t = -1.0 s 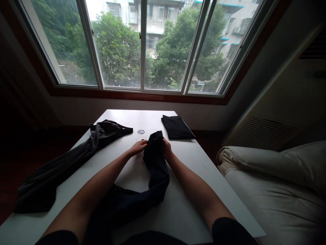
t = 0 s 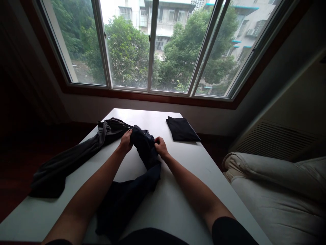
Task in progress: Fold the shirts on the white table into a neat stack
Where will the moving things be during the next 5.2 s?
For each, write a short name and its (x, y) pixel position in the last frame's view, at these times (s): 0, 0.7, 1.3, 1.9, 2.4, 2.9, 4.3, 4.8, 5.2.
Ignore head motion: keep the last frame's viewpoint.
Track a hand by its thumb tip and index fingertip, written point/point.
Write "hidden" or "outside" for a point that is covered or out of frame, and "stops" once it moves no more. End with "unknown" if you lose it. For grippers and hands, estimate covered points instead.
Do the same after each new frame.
navy short-sleeved button-up shirt: (148, 177) (140, 178) (138, 171) (137, 173) (140, 172) (142, 176) (142, 168) (140, 174) (143, 175)
left hand: (133, 129)/(135, 131) (139, 152)/(144, 148) (115, 139)/(118, 137) (139, 156)/(140, 155) (126, 147)/(120, 151) unknown
right hand: (155, 143)/(155, 141) (149, 148)/(148, 143) (170, 135)/(169, 140) (153, 148)/(155, 150) (185, 136)/(183, 140) (159, 142)/(160, 138) (153, 135)/(154, 133) (145, 169)/(143, 158) (156, 180)/(151, 164)

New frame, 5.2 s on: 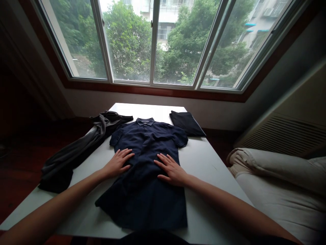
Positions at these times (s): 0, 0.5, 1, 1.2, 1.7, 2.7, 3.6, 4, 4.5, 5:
navy short-sleeved button-up shirt: (146, 170) (146, 170) (146, 172) (145, 172) (146, 165) (146, 165) (146, 165) (146, 165) (146, 165) (145, 159)
left hand: (130, 166)/(135, 155) (119, 161)/(126, 154) (126, 175)/(129, 159) (121, 179)/(126, 164) (133, 146)/(134, 142) (138, 130)/(135, 125) (139, 134)/(136, 129) (141, 132)/(139, 126) (142, 129)/(139, 125) (168, 182)/(176, 170)
right hand: (158, 178)/(154, 161) (168, 176)/(161, 162) (166, 178)/(161, 162) (167, 184)/(162, 166) (162, 147)/(161, 142) unknown

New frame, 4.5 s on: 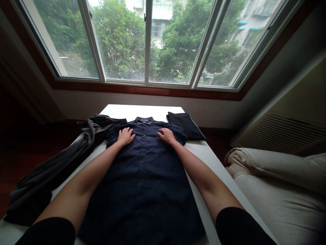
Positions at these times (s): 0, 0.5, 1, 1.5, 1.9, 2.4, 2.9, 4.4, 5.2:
left hand: (135, 134)/(133, 129) (166, 204)/(175, 186) outside/(203, 236) unknown
right hand: (158, 132)/(159, 130) (180, 134)/(183, 133) (166, 124)/(167, 125) (156, 134)/(160, 130) (158, 131)/(159, 129) (158, 139)/(159, 134) stops

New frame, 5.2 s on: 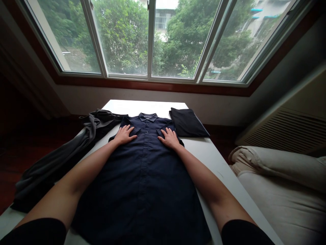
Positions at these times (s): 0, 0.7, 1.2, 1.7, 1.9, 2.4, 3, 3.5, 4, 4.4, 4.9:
navy short-sleeved button-up shirt: (144, 167) (143, 168) (144, 168) (143, 168) (144, 168) (144, 166) (143, 162) (143, 160) (142, 161) (142, 166) (142, 166)
left hand: (136, 135)/(133, 127) (109, 120)/(104, 119) (110, 117)/(110, 118) (132, 124)/(132, 126) (134, 129)/(133, 126) (134, 125)/(133, 121) (132, 121)/(132, 117) (134, 123)/(130, 119) (126, 128)/(126, 124) (123, 133)/(120, 127) (139, 149)/(140, 141)

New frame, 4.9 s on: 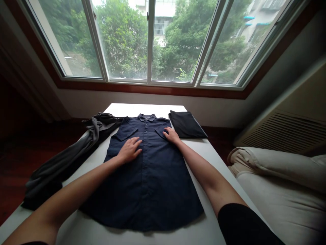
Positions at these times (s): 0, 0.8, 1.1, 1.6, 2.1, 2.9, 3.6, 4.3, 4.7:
navy short-sleeved button-up shirt: (145, 166) (145, 166) (145, 166) (143, 167) (144, 167) (135, 170) (135, 168) (141, 168) (146, 168)
left hand: (141, 150)/(142, 142) (160, 226)/(171, 199) (163, 228)/(174, 203) (203, 239)/(202, 228) (197, 227)/(200, 224) (152, 228)/(157, 228) (162, 237)/(175, 211) (179, 242)/(191, 216) (177, 229)/(185, 203)
right hand: (164, 132)/(164, 128) (164, 138)/(165, 133) (169, 138)/(169, 134) (168, 136)/(171, 132) (165, 127)/(167, 125) (145, 120)/(149, 118) (142, 132)/(146, 127) (151, 127)/(156, 123) (157, 127)/(160, 123)

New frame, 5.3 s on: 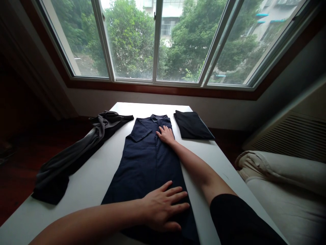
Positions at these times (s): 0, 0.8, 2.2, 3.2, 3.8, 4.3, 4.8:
navy short-sleeved button-up shirt: (152, 166) (152, 166) (154, 165) (152, 161) (159, 163) (160, 163) (161, 168)
left hand: (183, 234)/(191, 207) outside/(193, 215) (132, 129)/(131, 129) (142, 118)/(143, 116) (157, 122)/(157, 120) (156, 130)/(155, 126) (160, 143)/(162, 137)

